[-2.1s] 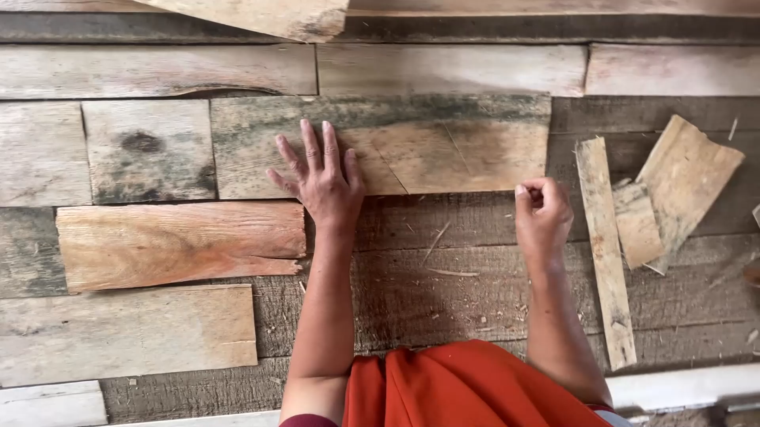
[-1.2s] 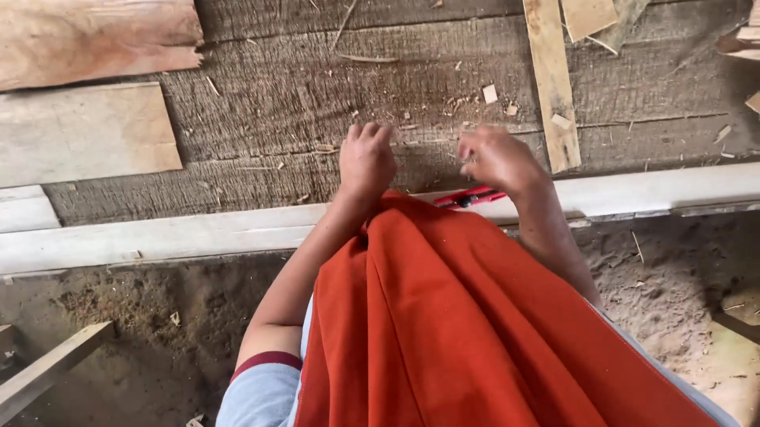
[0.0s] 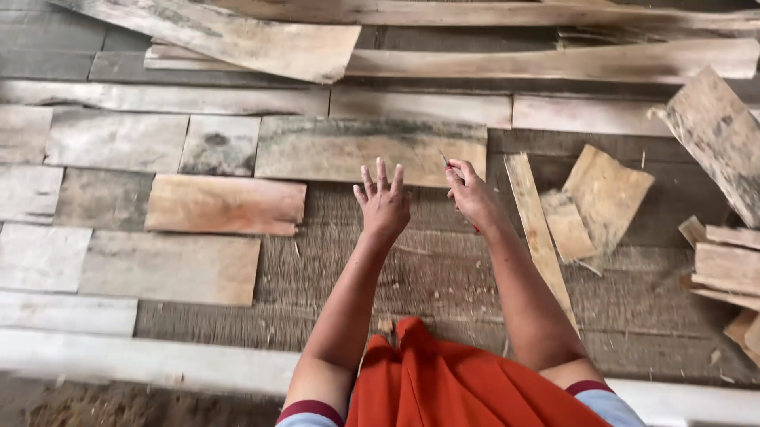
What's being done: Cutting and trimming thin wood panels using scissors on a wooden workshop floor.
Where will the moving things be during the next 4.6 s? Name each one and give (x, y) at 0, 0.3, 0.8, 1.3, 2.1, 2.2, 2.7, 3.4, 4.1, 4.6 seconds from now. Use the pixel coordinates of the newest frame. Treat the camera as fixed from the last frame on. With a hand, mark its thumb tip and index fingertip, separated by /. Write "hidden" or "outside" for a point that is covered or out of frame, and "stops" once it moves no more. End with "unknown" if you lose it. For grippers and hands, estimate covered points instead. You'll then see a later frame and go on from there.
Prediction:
red utility knife: (457, 180) (450, 141) (447, 126) (444, 123) (439, 126) (439, 131) (449, 138) (438, 153) (404, 155) (398, 155)
left hand: (409, 197)/(400, 169) (395, 138)/(382, 116) (391, 126)/(381, 116) (390, 128)/(380, 113) (391, 125)/(380, 113) (391, 125)/(379, 112) (393, 128)/(382, 113) (374, 141)/(362, 117) (359, 140)/(334, 123) (358, 141)/(334, 123)
right hand: (449, 171)/(450, 165) (434, 145)/(452, 138) (442, 138)/(452, 121) (440, 135)/(448, 114) (436, 137)/(445, 117) (437, 142)/(445, 122) (447, 150)/(453, 128) (426, 168)/(439, 139) (400, 162)/(405, 159) (398, 160)/(403, 158)

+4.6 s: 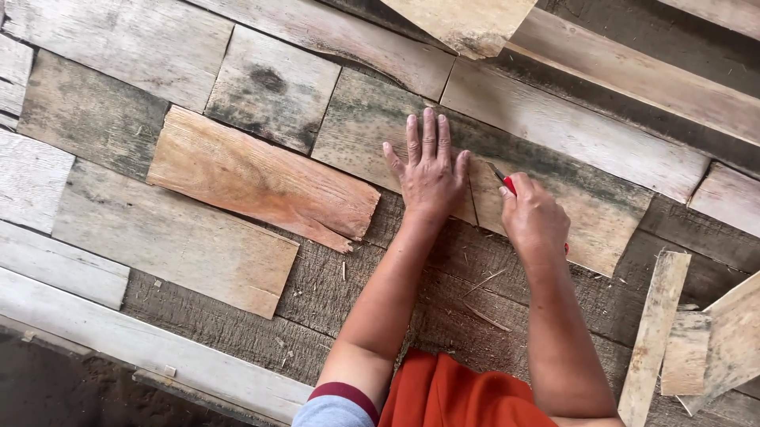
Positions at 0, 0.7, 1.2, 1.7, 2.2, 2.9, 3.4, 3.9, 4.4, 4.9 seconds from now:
red utility knife: (509, 186) (509, 185) (499, 190) (492, 192) (492, 193) (529, 199) (599, 219) stops
left hand: (466, 154)/(442, 116) (466, 154)/(443, 118) (458, 150)/(445, 116) (458, 150)/(445, 115) (455, 150)/(443, 116) (470, 157)/(446, 116) (469, 159)/(446, 115) (471, 160)/(477, 130) (498, 169)/(477, 131) (506, 171)/(479, 134)
right hand: (506, 194)/(511, 190) (503, 193)/(511, 189) (487, 195)/(496, 196) (482, 200)/(490, 200) (480, 201)/(486, 199) (508, 206)/(528, 187) (575, 212)/(613, 188) (568, 211)/(607, 186) (568, 212)/(608, 186) (581, 222)/(604, 197)

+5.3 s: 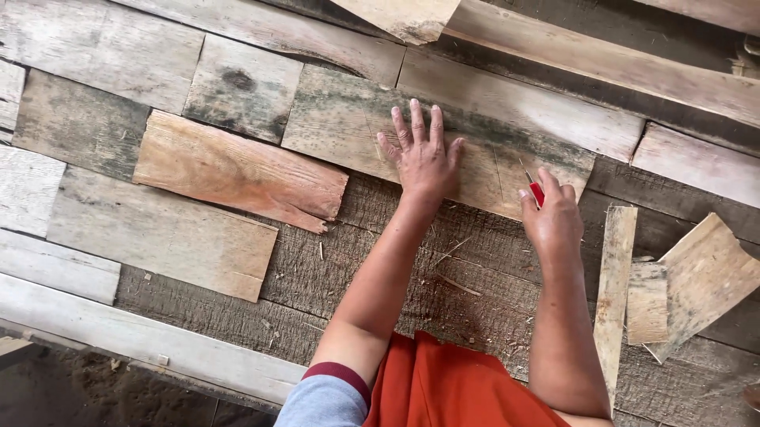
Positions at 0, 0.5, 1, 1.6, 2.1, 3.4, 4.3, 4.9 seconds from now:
red utility knife: (537, 193) (502, 183) (502, 183) (503, 181) (507, 239) (392, 257) (473, 322) (611, 360)
left hand: (463, 141)/(435, 108) (432, 147)/(415, 116) (432, 150)/(415, 116) (432, 148)/(414, 115) (455, 236)/(454, 206) (353, 274)/(354, 248) (442, 350)/(455, 326) (570, 396)/(583, 371)
right hand: (523, 197)/(541, 174) (488, 191)/(504, 160) (488, 191)/(504, 159) (490, 189)/(504, 161) (494, 240)/(502, 228) (379, 263)/(390, 246) (465, 328)/(478, 305) (603, 365)/(613, 352)

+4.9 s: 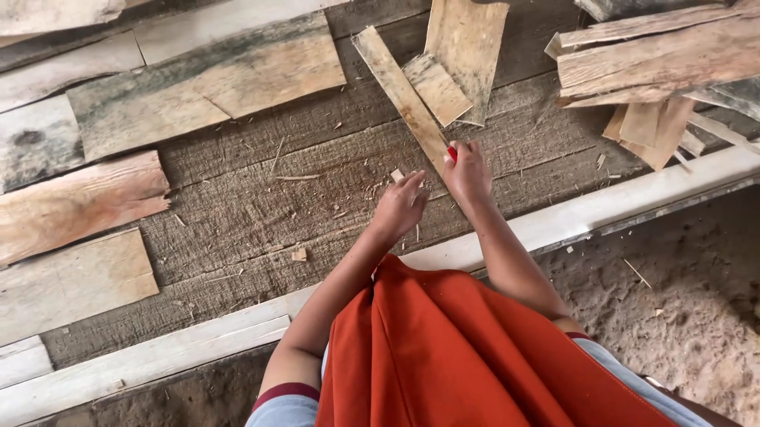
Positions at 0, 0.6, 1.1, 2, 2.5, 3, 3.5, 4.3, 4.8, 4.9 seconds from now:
red utility knife: (452, 154) (489, 82) (524, 56) (414, 167) (397, 219) (354, 217) (363, 233) (381, 240) stops
wide tan veneer panel with dark stain: (464, 50) (465, 47) (479, 20) (341, 191) (317, 193) (312, 194) (313, 192) (319, 193) stops
left hand: (428, 197)/(427, 173) (457, 148)/(459, 119) (421, 134)/(432, 114) (310, 187)/(302, 171) (283, 205)/(262, 182) (315, 210)/(261, 184) (346, 213)/(306, 182) (368, 227)/(326, 184) stops
right hand: (448, 161)/(452, 148) (475, 88)/(491, 79) (515, 58)/(521, 50) (391, 163)/(394, 158) (374, 224)/(378, 223) (349, 229)/(353, 222) (364, 235)/(368, 232) (373, 240)/(373, 233) (388, 246)/(387, 250) (390, 247)/(390, 251)

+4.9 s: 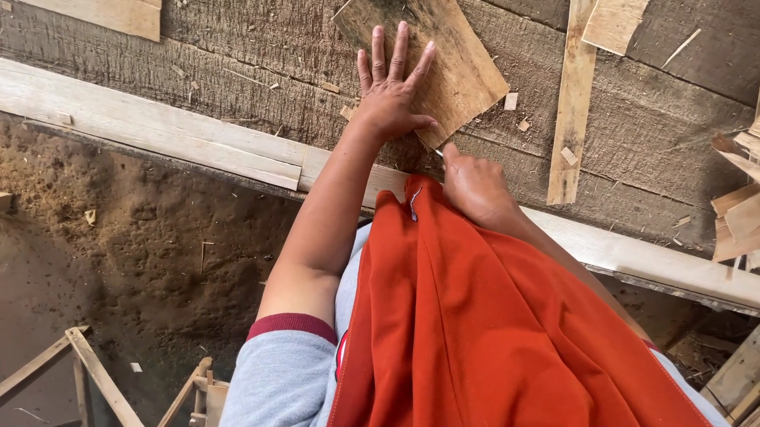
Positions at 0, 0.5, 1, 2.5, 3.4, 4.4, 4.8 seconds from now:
red utility knife: (446, 158) (507, 92) (523, 93) (416, 43) (343, 76) (343, 66) (342, 68)
wide tan veneer panel with dark stain: (425, 57) (424, 50) (427, 18) outside outside stops
left hand: (437, 129)/(433, 43) (438, 115)/(432, 41) (283, 13)/(332, 5) outside (156, 4)/outside outside (213, 6)/outside
right hand: (458, 169)/(452, 172) (490, 94)/(515, 72) (509, 80)/(516, 87) (402, 28)/(421, 3) (327, 64)/(345, 35) (324, 48)/(333, 31) (321, 45)/(338, 29)

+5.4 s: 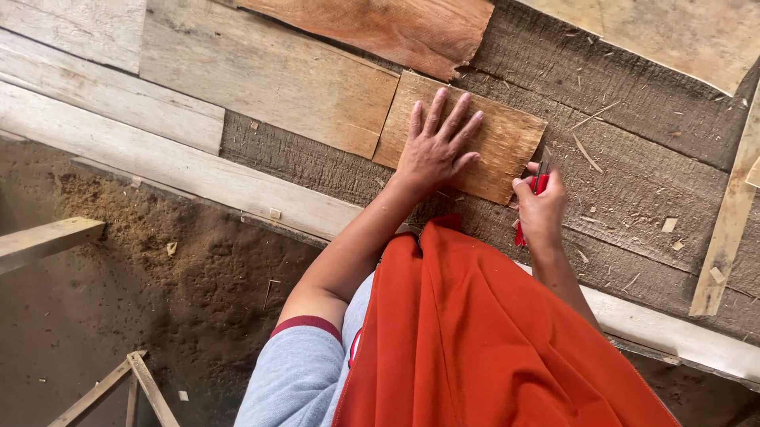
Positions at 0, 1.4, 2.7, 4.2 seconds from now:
red utility knife: (537, 192) (534, 166) (535, 190) outside
wide tan veneer panel with dark stain: (460, 136) (461, 138) (474, 145) (525, 164)
small rectangular veneer piece: (754, 172) (754, 172) (754, 172) outside
left hand: (481, 157)/(483, 115) (481, 156)/(474, 104) (490, 175)/(504, 136) (714, 262)/(738, 231)
right hand: (517, 182)/(529, 167) (510, 168)/(538, 133) (520, 183)/(532, 187) outside

